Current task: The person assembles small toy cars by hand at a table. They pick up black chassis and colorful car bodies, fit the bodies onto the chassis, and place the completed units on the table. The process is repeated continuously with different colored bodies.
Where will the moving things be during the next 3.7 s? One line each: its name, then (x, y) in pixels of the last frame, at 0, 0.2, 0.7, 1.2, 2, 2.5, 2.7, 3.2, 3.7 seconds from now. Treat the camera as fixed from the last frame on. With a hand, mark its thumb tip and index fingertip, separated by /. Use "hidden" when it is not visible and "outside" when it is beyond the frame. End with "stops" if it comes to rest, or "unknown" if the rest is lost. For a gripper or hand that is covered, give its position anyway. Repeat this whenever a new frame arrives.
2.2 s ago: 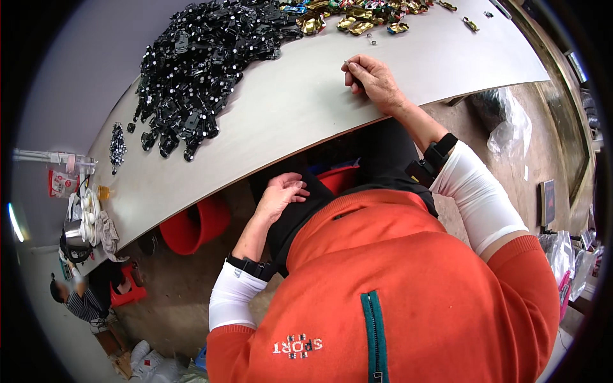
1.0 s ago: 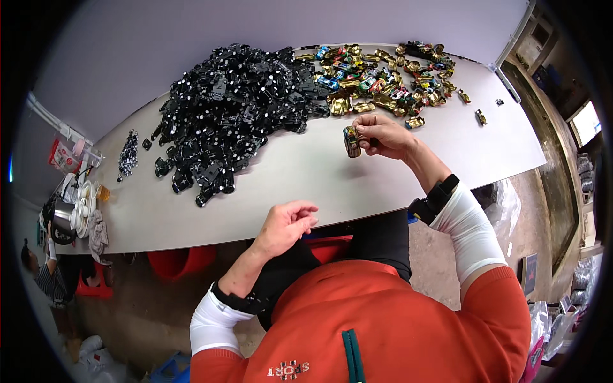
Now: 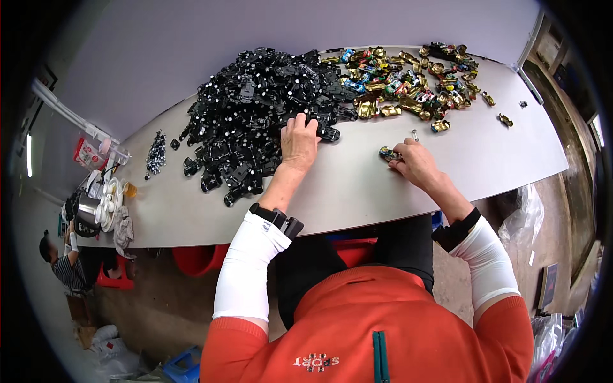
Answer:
green and yellow car body: (389, 154) (388, 160) (363, 162) (348, 171) (363, 171) (371, 176) (376, 169) (377, 169) (378, 160)
black car chassis: (297, 123) (305, 129) (342, 163) (331, 175) (319, 184) stops
left hand: (316, 140)/(315, 123) (319, 144)/(319, 135) (328, 162)/(334, 164) (332, 179)/(330, 165) (318, 178)/(310, 182) (314, 183)/(314, 177) (310, 181)/(313, 172) (314, 185)/(318, 172) (313, 186)/(315, 173)
right hand: (393, 165)/(399, 158) (392, 166)/(396, 157) (370, 167)/(362, 163) (358, 166)/(351, 173) (367, 181)/(369, 167) (385, 173)/(372, 164) (396, 155)/(390, 150) (376, 168)/(373, 158) (372, 160)/(391, 157)

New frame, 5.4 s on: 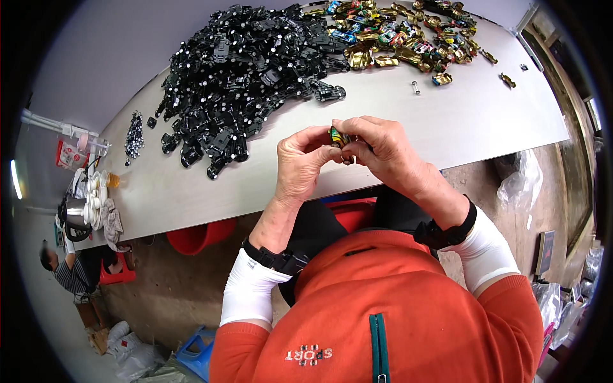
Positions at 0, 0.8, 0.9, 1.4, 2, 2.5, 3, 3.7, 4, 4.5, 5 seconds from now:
green and yellow car body: (340, 140) (323, 135) (323, 136) (330, 133) (326, 125) (338, 154) (340, 145) (345, 124) (379, 89) (379, 83) (379, 83)
black car chassis: (337, 143) (322, 134) (322, 135) (329, 132) (326, 124) (337, 152) (339, 144) (345, 123) (379, 88) (379, 82) (379, 82)
black car chassis: hidden hidden hidden hidden hidden hidden hidden hidden (301, 85) (328, 112) (328, 122)
small metal-tipped hand tool: (358, 150) (352, 144) (352, 145) (350, 138) (355, 147) (359, 155) hidden hidden hidden hidden hidden
left hand: (337, 149)/(337, 129) (315, 128)/(318, 126) (316, 128)/(319, 126) (326, 125)/(325, 123) (326, 116)/(330, 114) (342, 157)/(345, 151) (343, 149)/(348, 144) (334, 139)/(332, 123) (321, 106)/(318, 92) (324, 113)/(318, 98) (315, 115)/(319, 108)
right hand: (347, 147)/(339, 133) (350, 144)/(339, 144) (350, 145)/(340, 146) (349, 140)/(351, 142) (358, 151)/(352, 159) (362, 158)/(357, 159) (355, 142)/(355, 142) (360, 129)/(365, 123) (380, 91)/(387, 87) (338, 129)/(334, 108) (438, 88)/(435, 84)

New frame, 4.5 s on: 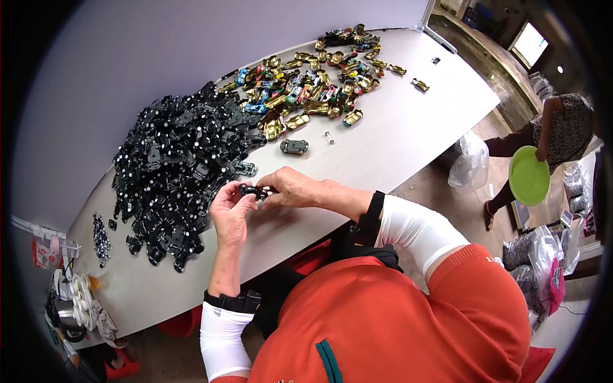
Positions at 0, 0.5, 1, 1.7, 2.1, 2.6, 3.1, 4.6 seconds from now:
blue car body with gold interior: (352, 118) (346, 120) (308, 168) (298, 160) (271, 196) (265, 201) (255, 205) (234, 208)
black car chassis: (256, 191) (258, 201) (252, 211) (257, 213) (250, 210) (248, 211) (253, 209) (232, 209)
small metal-tipped hand tool: hidden hidden hidden hidden (287, 187) (281, 191) (277, 200) (262, 203)
left hand: (252, 194)/(244, 182) (245, 199)/(248, 190) (236, 210)/(248, 197) (242, 213)/(251, 200) (236, 212)/(243, 197) (238, 212)/(240, 197) (252, 214)/(247, 197) (223, 208)/(226, 201)
right hand: (269, 203)/(261, 185) (351, 126)/(347, 124) (314, 158)/(314, 155) (299, 171)/(308, 157) (272, 200)/(269, 194) (264, 208)/(264, 199) (263, 219)/(260, 200) (264, 204)/(261, 206)

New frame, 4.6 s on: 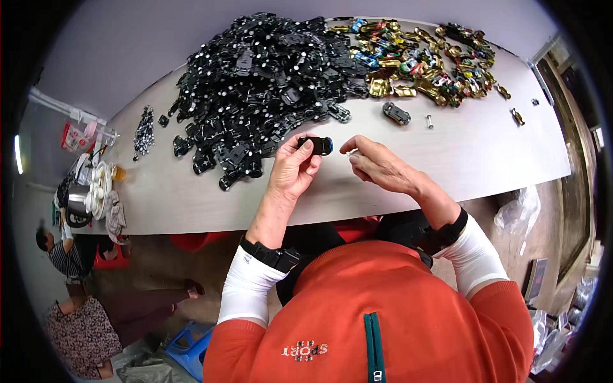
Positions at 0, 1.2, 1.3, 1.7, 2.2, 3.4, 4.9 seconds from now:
blue car body with gold interior: (318, 146) (341, 142) (341, 144) (346, 164) (351, 161) (388, 120) (388, 116)
black car chassis: (315, 146) (343, 142) (343, 144) (350, 164) (355, 161) (390, 119) (388, 116)
black car chassis: (338, 113) (338, 113) (338, 113) (338, 113) (338, 113) (338, 113) (326, 149)
small metal-tipped hand tool: (351, 153) (356, 159) (352, 168) (364, 161) hidden hidden hidden
left hand: (308, 140)/(312, 135) (333, 135)/(333, 133) (333, 134)/(336, 128) (344, 161)/(345, 150) (350, 158)/(348, 152) (347, 148)/(347, 145) (327, 147)/(318, 135)
right hand: (354, 155)/(348, 156) (358, 159)/(347, 165) (358, 164)/(347, 171) (366, 159)/(360, 161) (362, 157)/(363, 161) (380, 124)/(388, 117) (417, 92)/(419, 91)

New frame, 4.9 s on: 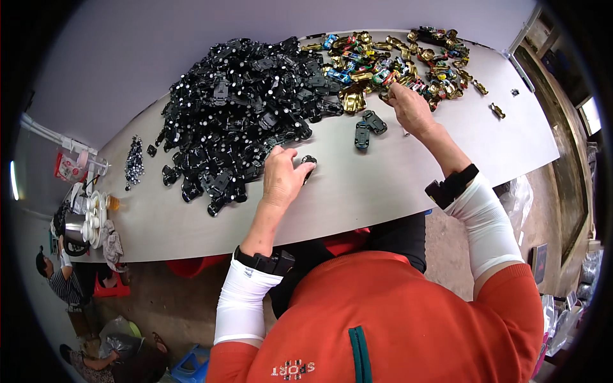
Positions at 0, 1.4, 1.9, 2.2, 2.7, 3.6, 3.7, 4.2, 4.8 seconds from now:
black car chassis: (306, 168) (300, 175) (308, 173) (308, 182) (297, 173) (288, 176) (289, 175) (281, 176) (290, 177)
yellow and green car body: (387, 98) (321, 172) (311, 172) (309, 182) (298, 174) (291, 178) (292, 177) (282, 175) (290, 175)
small metal-tipped hand tool: hidden (343, 171) (339, 178) (333, 186) (338, 156) (317, 170) (323, 174) (318, 175) (313, 176)
left hand: (306, 166)/(296, 155) (296, 179)/(299, 163) (309, 185)/(308, 165) (310, 191)/(309, 170) (284, 165)/(291, 160) (281, 170)/(292, 168) (280, 169)/(291, 168) (280, 175)/(280, 165) (295, 175)/(289, 168)
right hand: (390, 102)/(392, 100) (322, 176)/(324, 169) (314, 186)/(316, 166) (315, 195)/(310, 176) (316, 164)/(322, 156) (312, 181)/(306, 171) (307, 187)/(304, 167) (317, 180)/(306, 172) (316, 178)/(314, 178)

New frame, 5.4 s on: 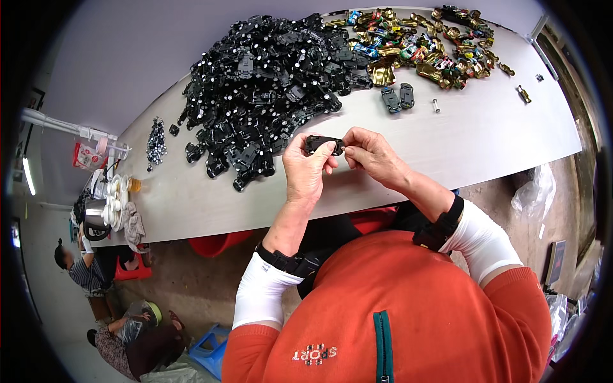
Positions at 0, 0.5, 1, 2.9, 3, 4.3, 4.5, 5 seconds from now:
green and yellow car body: (406, 96) (406, 96) (406, 96) (394, 118) (394, 123) hidden hidden hidden
black car chassis: (406, 96) (406, 96) (406, 96) (394, 117) (394, 122) hidden hidden hidden
blue car body with gold interior: (391, 100) (391, 100) (391, 100) (382, 118) (383, 124) hidden hidden hidden
black car chassis: (391, 100) (391, 100) (391, 100) (382, 117) (383, 123) hidden hidden hidden
black car chassis: (325, 146) (335, 153) (338, 154) (366, 110) (369, 113) hidden hidden hidden
yellow and green car body: (325, 146) (337, 152) (339, 156) (369, 109) (373, 112) hidden hidden hidden
left hand: (330, 140)/(323, 138) (336, 155)/(341, 146) (342, 158)/(345, 149) (372, 117)/(368, 117) (374, 120)/(370, 119) (346, 223)/(347, 219) (354, 226)/(351, 220) (356, 229)/(354, 223)
right hand: (347, 150)/(343, 152) (358, 150)/(349, 151) (354, 152)/(350, 154) (390, 135)/(400, 113) (390, 138)/(398, 116) (408, 218)/(403, 213) (405, 222)/(399, 213) (403, 220)/(397, 213)

